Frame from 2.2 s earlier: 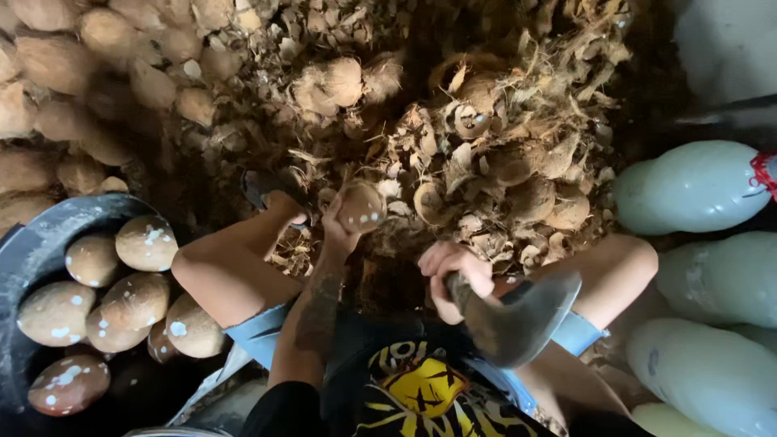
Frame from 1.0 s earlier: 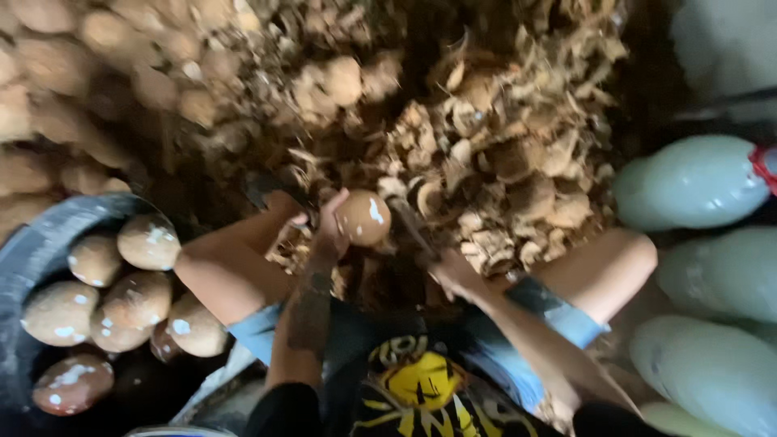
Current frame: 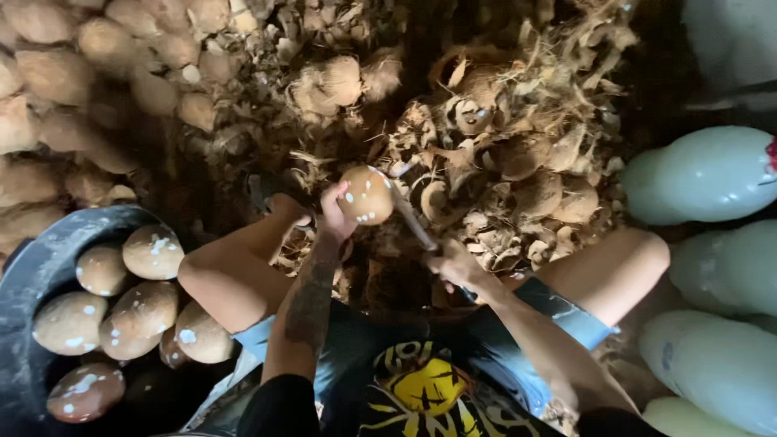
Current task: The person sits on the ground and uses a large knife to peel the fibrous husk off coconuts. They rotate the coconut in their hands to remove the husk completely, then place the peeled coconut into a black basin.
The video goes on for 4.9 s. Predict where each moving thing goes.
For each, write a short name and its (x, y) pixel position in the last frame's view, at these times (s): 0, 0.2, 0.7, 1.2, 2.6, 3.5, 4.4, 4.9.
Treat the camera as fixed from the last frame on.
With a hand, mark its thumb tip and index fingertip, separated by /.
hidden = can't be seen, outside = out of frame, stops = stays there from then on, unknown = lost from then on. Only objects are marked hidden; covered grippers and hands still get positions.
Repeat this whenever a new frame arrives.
large curved knife: (415, 226) (423, 222) (429, 200) (456, 114) (434, 133) (434, 133) (454, 127) (516, 141)
coconut: (365, 195) (365, 199) (360, 200) (352, 194) (75, 258) (91, 237) stops
left hand: (347, 179)/(358, 178) (360, 189)/(363, 189) (333, 180)/(349, 177) (325, 176)/(343, 177) (52, 388)/(77, 367) (52, 331)/(73, 318) (357, 112)/(355, 115) (440, 122)/(421, 114)
right hand: (432, 275)/(436, 283) (428, 271)/(433, 281) (427, 247)/(437, 241) (451, 158)/(477, 145) (112, 286)/(26, 247) (133, 205)/(130, 187) (464, 187)/(480, 167) (508, 208)/(512, 187)

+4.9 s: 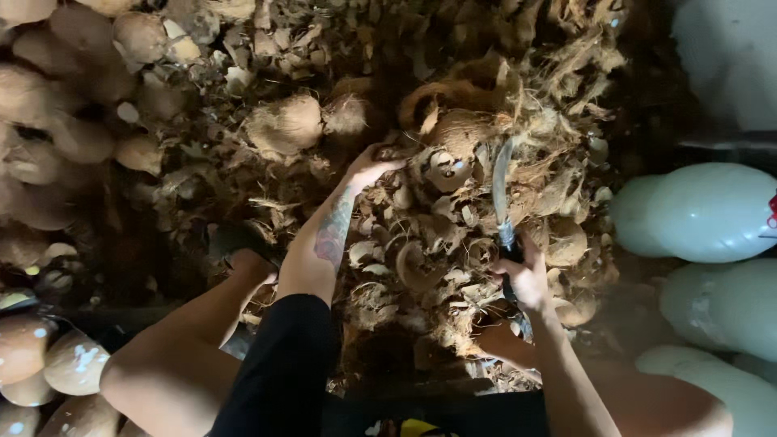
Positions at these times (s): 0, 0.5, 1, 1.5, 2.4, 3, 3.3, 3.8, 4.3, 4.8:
large curved knife: (503, 200) (505, 210) (569, 370) (405, 334) (411, 232) (414, 310) stops
coconut: (391, 155) (369, 188) (321, 248) (322, 261) (316, 264) (365, 300) (371, 330) (327, 290) (348, 285) (337, 282)
tuft of husk fiber: hidden hidden hidden hidden hidden (391, 301) (410, 311) (730, 177) hidden hidden
left hand: (417, 167)/(396, 151) (361, 170)/(345, 164) (277, 237)/(297, 221) (278, 269)/(306, 241) (276, 276)/(301, 249) (317, 267)/(339, 252) (368, 326)/(394, 265) (277, 283)/(296, 260) (289, 273)/(303, 272) (286, 261)/(329, 243)
right hand: (497, 271)/(500, 243) (484, 273)/(492, 255) (444, 363)/(464, 363) (389, 339)/(390, 354) (412, 262)/(438, 237) (389, 270)/(384, 307) (439, 242)/(424, 294) outside (430, 242)/(410, 229) (356, 309)/(358, 255)

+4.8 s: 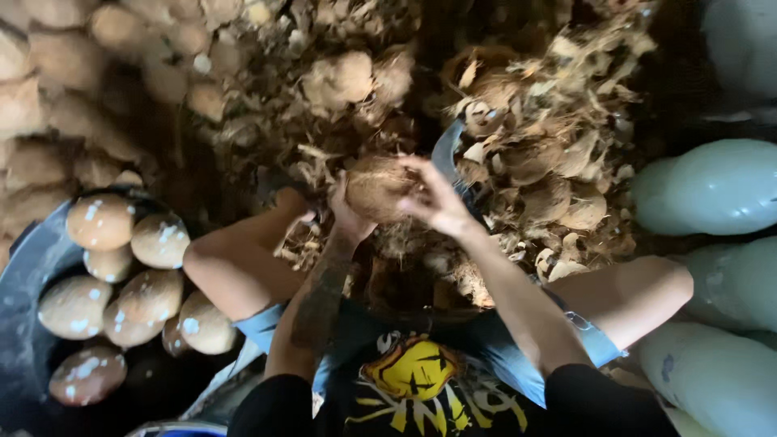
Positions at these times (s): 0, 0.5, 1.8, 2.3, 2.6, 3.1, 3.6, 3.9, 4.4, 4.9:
large curved knife: (449, 158) (447, 157) (436, 267) (401, 242) (421, 259) (386, 239) (422, 208) (428, 247) (529, 264) (473, 215)
coconut: (380, 188) (360, 191) (365, 205) (365, 199) (373, 199) (372, 195) (364, 197) stops
left hand: (338, 168)/(374, 161) (321, 180)/(350, 163) (340, 184)/(358, 176) (342, 180)/(363, 176) (349, 182)/(365, 182) (340, 182)/(366, 180) (329, 180)/(349, 176) (338, 175)/(365, 172) (333, 181)/(355, 172) (326, 173)/(357, 172)
right hand: (396, 207)/(403, 161) (446, 196)/(467, 186) (422, 286)/(422, 291) (452, 281)/(446, 292) (435, 306)/(440, 303) (407, 296)/(412, 297) (435, 268)/(438, 272) (426, 264)/(428, 263) (434, 302)/(437, 312) (445, 261)/(444, 269)

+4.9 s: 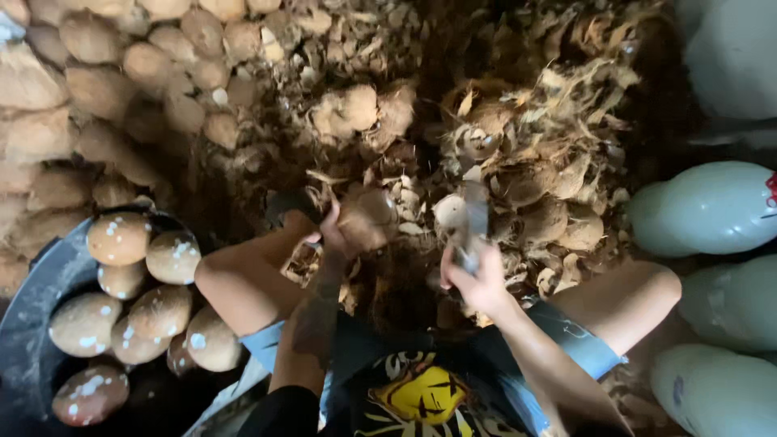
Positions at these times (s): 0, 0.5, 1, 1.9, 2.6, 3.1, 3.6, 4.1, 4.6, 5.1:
large curved knife: (471, 225) (441, 207) (409, 239) (530, 245) (554, 320) (551, 273) (486, 230) (438, 223) (419, 245) (417, 247)
left hand: (331, 193)/(360, 192) (329, 197)/(362, 187) (338, 201)/(357, 190) (345, 205)/(369, 200) (332, 203)/(359, 192) (340, 201)/(372, 198) (359, 196)/(374, 203) (338, 213)/(368, 200) (344, 201)/(361, 200) (341, 203)/(350, 206)
right hand: (446, 275)/(446, 282) (440, 266)/(442, 277) (421, 294)/(428, 292) (451, 279)/(457, 291) (452, 266)/(454, 273) (445, 273)/(442, 238) (449, 275)/(450, 287) (430, 279)/(432, 273) (415, 284)/(426, 275) (418, 284)/(427, 283)

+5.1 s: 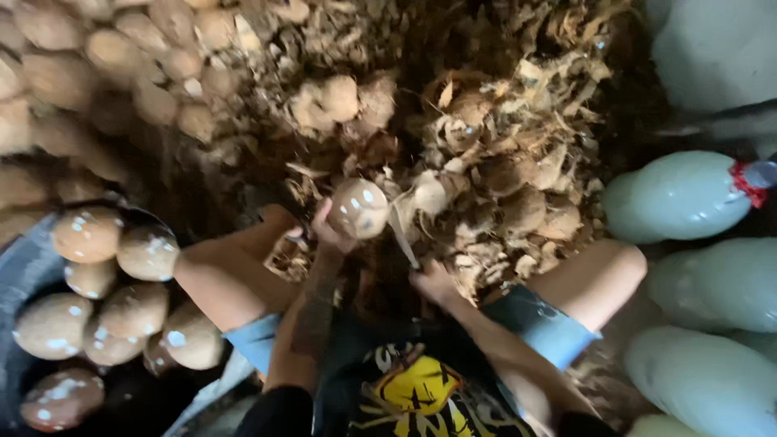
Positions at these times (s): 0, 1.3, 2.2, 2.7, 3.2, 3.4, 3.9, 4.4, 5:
large curved knife: (403, 240) (500, 318) (388, 238) (518, 245) (401, 234) (404, 240) (518, 328) (471, 258) (401, 238)
left hand: (326, 198)/(335, 200) (343, 212)/(349, 211) (321, 195)/(343, 201) (313, 188)/(334, 177) (341, 206)/(331, 193) (321, 187)/(345, 196) (313, 189)/(327, 192) (318, 192)/(342, 187) (315, 185)/(339, 169)
right hand: (405, 277)/(413, 276) (431, 278)/(435, 274) (401, 288)/(411, 300) (419, 286)/(423, 297) (410, 278)/(414, 291) (402, 301)/(411, 311) (434, 286)/(432, 258) (424, 313)/(427, 248) (416, 284)/(420, 280)

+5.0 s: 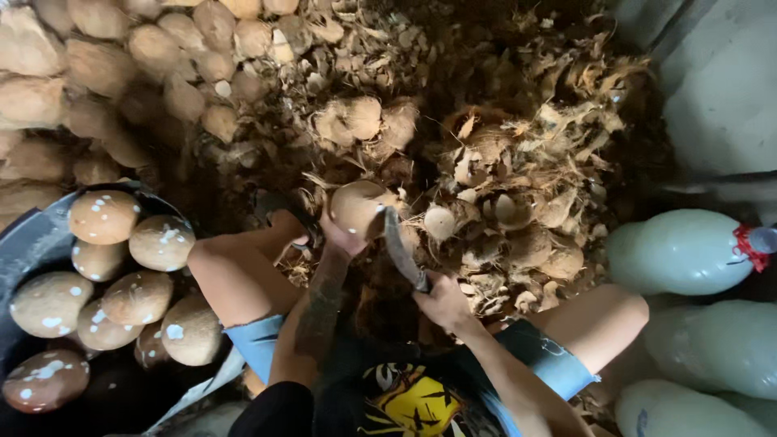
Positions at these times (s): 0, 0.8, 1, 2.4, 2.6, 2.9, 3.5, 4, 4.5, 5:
large curved knife: (403, 252) (417, 248) (446, 200) (420, 261) (433, 245) (562, 268) (439, 211) (423, 224) (416, 249) (435, 189)
left hand: (329, 190)/(352, 178) (342, 195)/(358, 193) (338, 196)/(351, 193) (356, 214)/(350, 195) (331, 199)/(364, 198) (339, 203)/(361, 204) (339, 195)/(359, 192) (336, 199)/(350, 192) (338, 192)/(354, 191) (333, 190)/(343, 193)
right hand: (414, 300)/(418, 297) (427, 297)/(436, 310) (439, 264)/(440, 275) (415, 290)/(426, 303) (427, 283)/(428, 288) (446, 280)/(444, 284) (412, 274)/(413, 291) (418, 278)/(429, 277) (412, 284)/(416, 291) (429, 227)/(454, 216)

